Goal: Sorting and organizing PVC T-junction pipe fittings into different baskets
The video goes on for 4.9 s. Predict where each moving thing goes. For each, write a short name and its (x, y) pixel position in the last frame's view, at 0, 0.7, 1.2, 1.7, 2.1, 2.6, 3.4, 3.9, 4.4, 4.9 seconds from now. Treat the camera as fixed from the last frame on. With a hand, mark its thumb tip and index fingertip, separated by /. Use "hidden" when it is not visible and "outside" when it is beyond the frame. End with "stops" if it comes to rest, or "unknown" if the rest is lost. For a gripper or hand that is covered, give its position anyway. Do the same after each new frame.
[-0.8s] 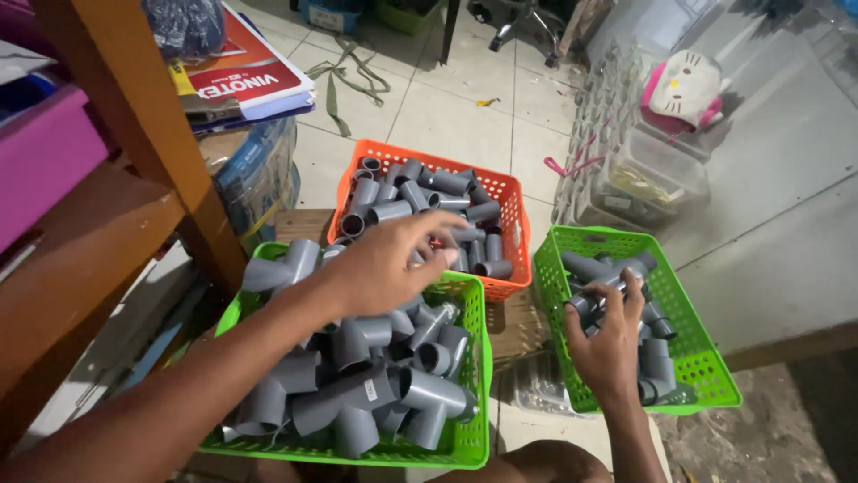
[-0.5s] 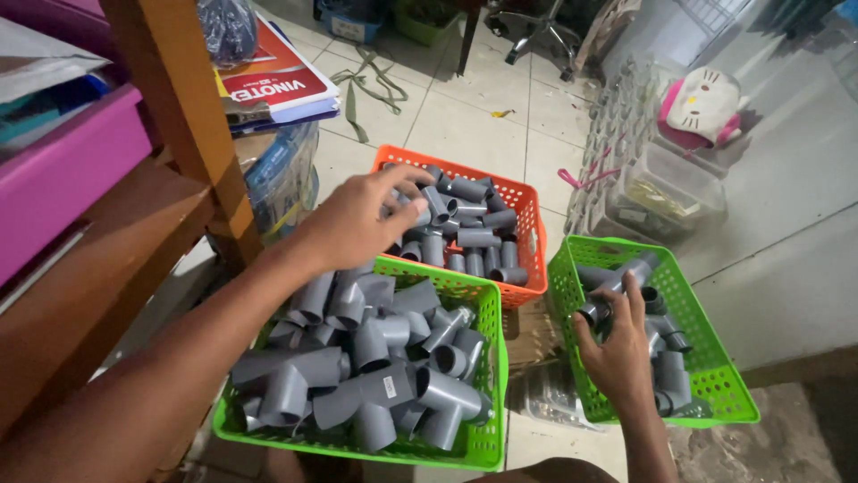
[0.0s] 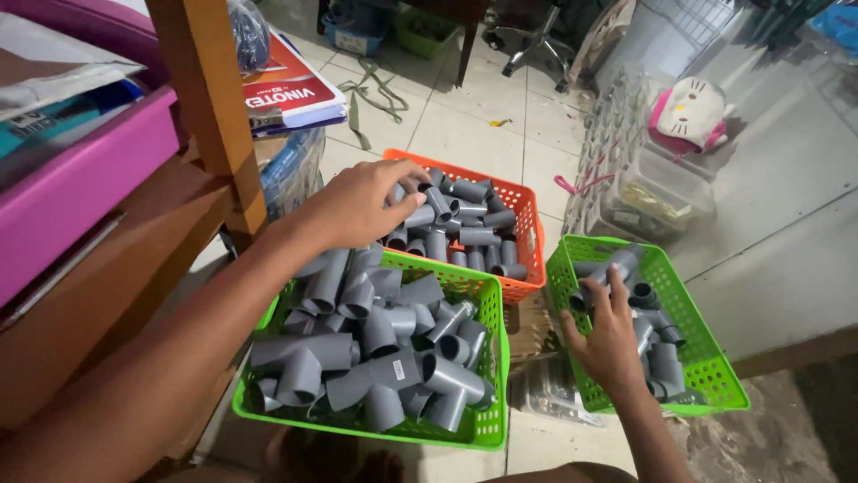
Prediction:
gray PVC T-fitting: (453, 384) (453, 384) (453, 384) (453, 384) (453, 384) (443, 386) (413, 187) (445, 205) (441, 213) (433, 234)
left hand: (419, 201)/(426, 182) (409, 246)/(415, 238) (410, 259)/(412, 246) (452, 232)/(454, 214) (446, 305)/(445, 267) (447, 287)/(451, 275) (445, 204)/(433, 191) (448, 231)/(444, 235) (456, 232)/(443, 242) (445, 228)/(435, 235)
right hand: (563, 315)/(582, 280) (569, 329)/(575, 275) (543, 356)/(535, 293) (507, 316)/(506, 287) (447, 376)/(445, 337) (429, 384)/(426, 350) (451, 140)/(428, 158) (478, 249)/(477, 230) (478, 236)/(484, 203) (520, 207)/(496, 204)

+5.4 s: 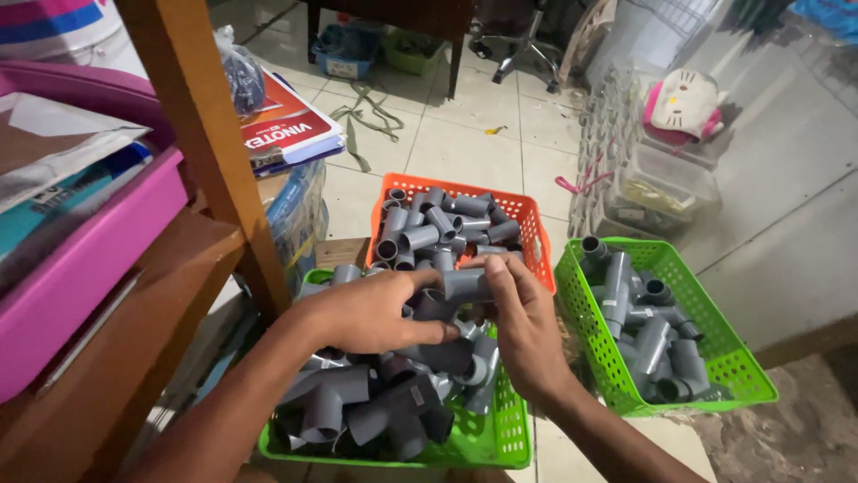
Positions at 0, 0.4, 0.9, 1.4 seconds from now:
gray PVC T-fitting: (434, 319) (427, 333) (440, 313) (416, 272)
short gray PVC pipe piece: (465, 284) (464, 311) (453, 265) (407, 223)
left hand: (452, 331)/(454, 292) (454, 355)/(454, 292) (457, 301)/(462, 233) (418, 246)/(418, 214)
right hand: (493, 262)/(461, 272) (481, 280)/(468, 302) (484, 280)/(459, 234) (482, 267)/(479, 248)

